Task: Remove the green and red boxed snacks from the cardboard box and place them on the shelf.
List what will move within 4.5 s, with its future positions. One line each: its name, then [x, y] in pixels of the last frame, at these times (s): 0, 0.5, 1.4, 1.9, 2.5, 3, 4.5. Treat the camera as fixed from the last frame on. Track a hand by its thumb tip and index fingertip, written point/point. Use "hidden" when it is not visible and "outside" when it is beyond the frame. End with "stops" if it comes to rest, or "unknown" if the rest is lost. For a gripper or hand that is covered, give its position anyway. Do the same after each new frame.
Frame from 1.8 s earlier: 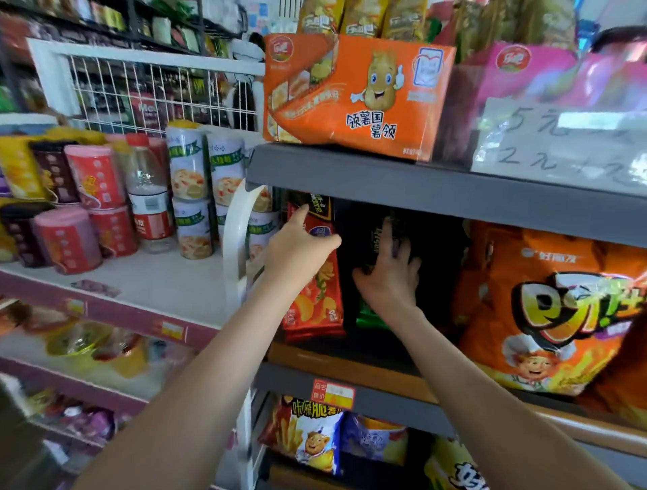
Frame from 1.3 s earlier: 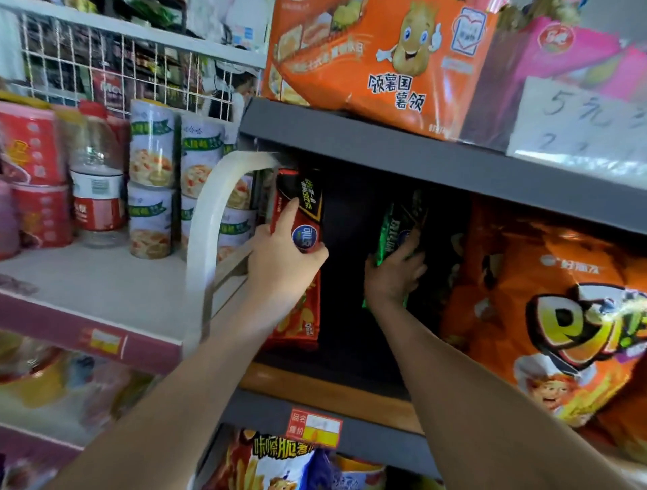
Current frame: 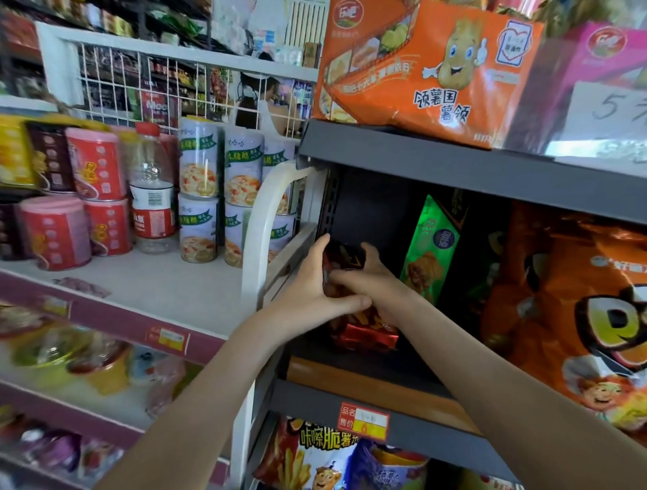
red snack pack: [356, 298] [368, 235] [379, 238] [383, 231] [377, 229] [382, 242] [382, 242]
green snack pack: [433, 248] [433, 248] [433, 248] [436, 235] [433, 235] [433, 253] [433, 253]
left hand: [368, 298]/[329, 230] [344, 296]/[330, 231] [348, 285]/[350, 233] [367, 270]/[389, 224] [367, 275]/[374, 218] [328, 368]/[303, 287] outside
right hand: [327, 273]/[364, 238] [349, 240]/[383, 208] [384, 259]/[419, 218] [398, 266]/[441, 227] [398, 268]/[436, 226] [359, 312]/[387, 266] outside

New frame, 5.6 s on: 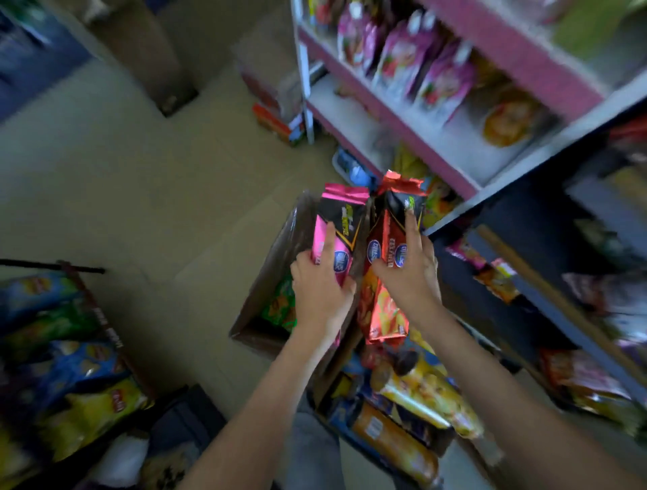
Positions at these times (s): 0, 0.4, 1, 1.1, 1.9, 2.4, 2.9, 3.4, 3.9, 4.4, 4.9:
pink snack pack: [336, 253] outside hidden hidden hidden hidden hidden hidden hidden hidden hidden
red snack pack: [392, 261] outside hidden hidden hidden hidden hidden hidden hidden hidden hidden
left hand: [354, 272]/[325, 221] outside unknown

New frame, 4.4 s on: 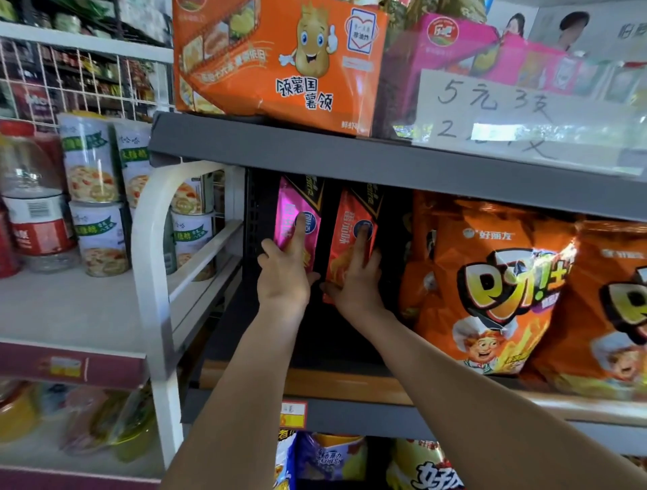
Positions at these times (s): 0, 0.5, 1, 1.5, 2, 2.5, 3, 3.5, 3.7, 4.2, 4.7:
pink snack pack: [296, 232] [299, 239] hidden hidden hidden hidden hidden hidden hidden hidden [307, 246]
red snack pack: [352, 242] [356, 247] hidden hidden hidden hidden hidden hidden hidden hidden [395, 265]
green snack pack: hidden hidden hidden outside outside outside outside outside outside outside [41, 454]
left hand: [314, 269]/[298, 211] [299, 293]/[286, 230] outside outside outside outside outside outside outside outside outside
right hand: [324, 281]/[365, 225] [314, 291]/[345, 233] outside outside outside outside outside outside outside outside [298, 475]/[341, 335]

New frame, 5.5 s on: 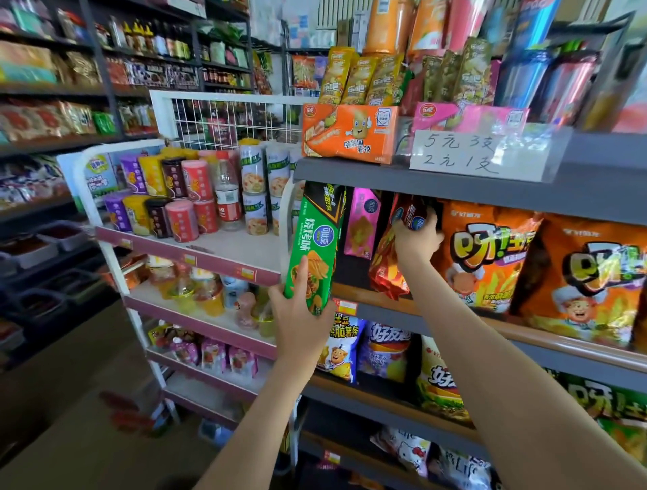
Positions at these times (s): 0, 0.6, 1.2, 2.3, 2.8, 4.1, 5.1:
green snack pack: [316, 245] [313, 242] [313, 240] [357, 226] stops
red snack pack: [400, 248] [399, 241] [406, 235] [404, 233] [404, 233] [397, 231] [397, 231]
left hand: [331, 297]/[298, 251] [324, 289]/[294, 245] [328, 284]/[296, 242] [370, 262]/[350, 213] [367, 247]/[344, 208] [290, 310]/[270, 270] outside
right hand: [400, 219]/[428, 209] [387, 229]/[418, 206] [389, 250]/[425, 225] [382, 261]/[418, 223] [383, 255]/[417, 219] [322, 294]/[340, 260] outside

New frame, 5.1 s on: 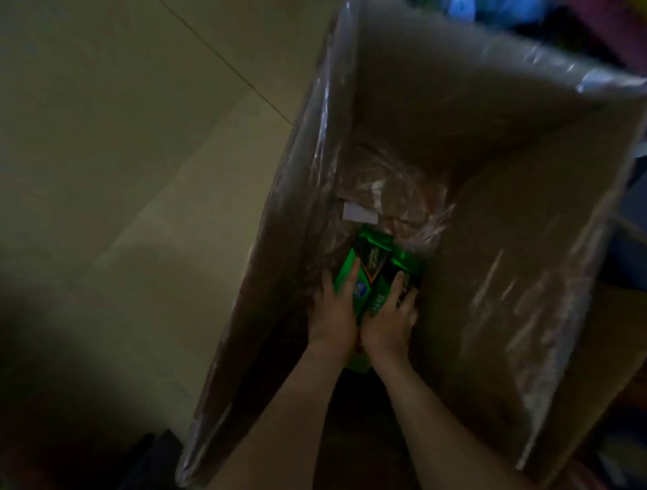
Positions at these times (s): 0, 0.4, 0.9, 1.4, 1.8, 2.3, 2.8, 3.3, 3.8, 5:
green snack pack: [352, 285] [351, 282] [327, 279] [329, 281] hidden hidden hidden hidden hidden hidden
left hand: [356, 302]/[355, 255] [364, 303]/[359, 267] [337, 304]/[330, 265] [346, 306]/[327, 261] unknown
right hand: [372, 305]/[406, 271] [374, 308]/[405, 270] [348, 300]/[396, 274] [357, 305]/[402, 247] unknown

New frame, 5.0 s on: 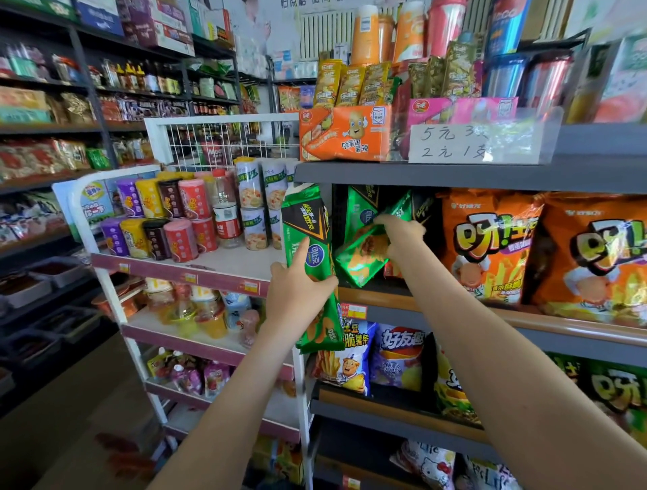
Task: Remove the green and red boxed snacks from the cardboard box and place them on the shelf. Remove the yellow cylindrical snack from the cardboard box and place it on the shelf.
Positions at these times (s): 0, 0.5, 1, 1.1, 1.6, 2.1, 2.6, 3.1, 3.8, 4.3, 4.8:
green snack pack: [311, 267] [295, 270] [295, 272] [297, 269] [342, 247] [344, 252] [352, 236] [346, 235] [362, 236] [355, 261] hidden
green snack pack: [376, 240] [380, 234] [379, 237] [392, 238] [401, 240] [403, 240] [402, 241] [403, 238] [405, 238] [396, 264] hidden
left hand: [333, 272]/[303, 231] [317, 281]/[286, 239] [316, 286]/[286, 242] [319, 283]/[289, 239] [365, 250]/[341, 205] [359, 259]/[350, 212] [370, 230]/[358, 184] [363, 239]/[340, 205] [368, 260]/[353, 219] [343, 470]/[323, 427] outside
right hand: [371, 215]/[403, 228] [365, 220]/[409, 230] [365, 239]/[391, 195] [376, 238]/[407, 200] [377, 259]/[407, 214] [377, 271]/[405, 227] [386, 268]/[415, 228] [375, 267]/[406, 224] [380, 268]/[406, 231] [361, 448]/[368, 416] outside

